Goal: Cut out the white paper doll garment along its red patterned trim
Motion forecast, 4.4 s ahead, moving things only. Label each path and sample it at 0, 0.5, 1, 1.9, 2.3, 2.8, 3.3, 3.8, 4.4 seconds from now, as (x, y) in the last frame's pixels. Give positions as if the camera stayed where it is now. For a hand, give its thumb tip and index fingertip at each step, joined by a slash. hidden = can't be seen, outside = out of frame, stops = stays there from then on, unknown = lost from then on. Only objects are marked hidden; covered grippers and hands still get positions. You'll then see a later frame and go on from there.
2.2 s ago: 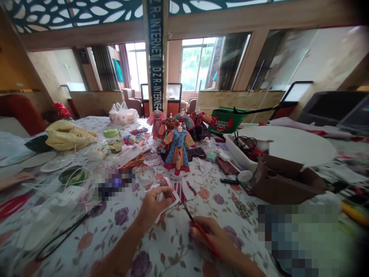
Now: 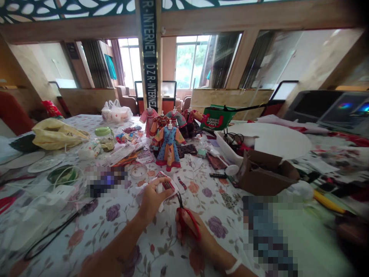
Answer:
red-handled scissors: (184, 214) (184, 213) (201, 198) (167, 199) (178, 208) (185, 222) (181, 221) (180, 218) (178, 215)
white paper doll garment with red trim: (166, 189) (165, 190) (162, 208) (157, 205) (157, 200) (157, 195) (160, 198) (158, 195) (158, 194)
left hand: (174, 189)/(170, 180) (167, 187)/(167, 180) (163, 205)/(168, 204) (164, 187)/(166, 190) unknown
right hand: (181, 210)/(176, 221) (178, 208)/(177, 222) (193, 195)/(196, 202) (190, 203)/(188, 204) (180, 212)/(179, 206) (180, 225)/(187, 231) (173, 223)/(183, 233) (171, 219)/(180, 230) (170, 216)/(179, 226)

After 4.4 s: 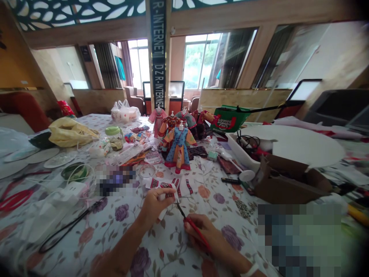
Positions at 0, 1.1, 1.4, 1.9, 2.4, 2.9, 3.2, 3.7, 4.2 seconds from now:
left hand: (176, 197)/(175, 192) (178, 201)/(177, 193) (178, 202)/(177, 192) (179, 205)/(179, 193) (180, 206)/(179, 193) (181, 208)/(180, 194) (181, 207)/(180, 194) (178, 203)/(179, 195) (181, 206)/(181, 196)

